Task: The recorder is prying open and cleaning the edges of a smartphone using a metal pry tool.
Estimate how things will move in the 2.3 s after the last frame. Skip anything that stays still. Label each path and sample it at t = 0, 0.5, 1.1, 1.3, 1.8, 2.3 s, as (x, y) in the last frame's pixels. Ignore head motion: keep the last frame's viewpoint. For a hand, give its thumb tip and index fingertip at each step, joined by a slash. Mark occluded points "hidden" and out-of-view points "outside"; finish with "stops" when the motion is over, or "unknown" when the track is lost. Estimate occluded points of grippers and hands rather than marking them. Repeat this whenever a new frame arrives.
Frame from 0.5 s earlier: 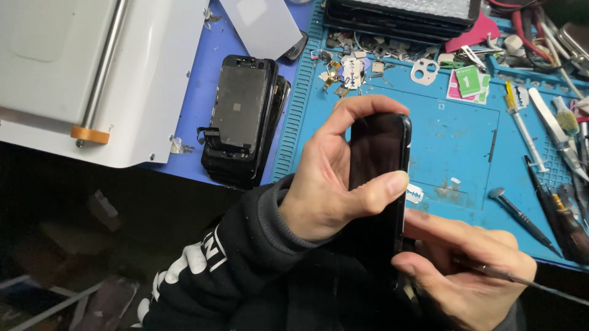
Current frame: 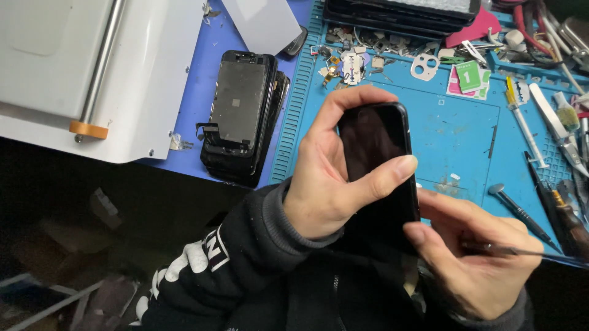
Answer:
metal pry tool: (520, 252) (455, 222) (459, 214) (470, 206) stops
left hand: (408, 174)/(389, 116) (397, 162)/(398, 149) (404, 172)/(398, 157) (411, 176)/(403, 163) (407, 177)/(402, 165) (405, 172)/(399, 156)
right hand: (411, 226)/(423, 194) (401, 200)/(402, 182) (405, 184)/(407, 172) (409, 186)/(411, 179) (405, 186)/(407, 181) (406, 185)/(406, 172)

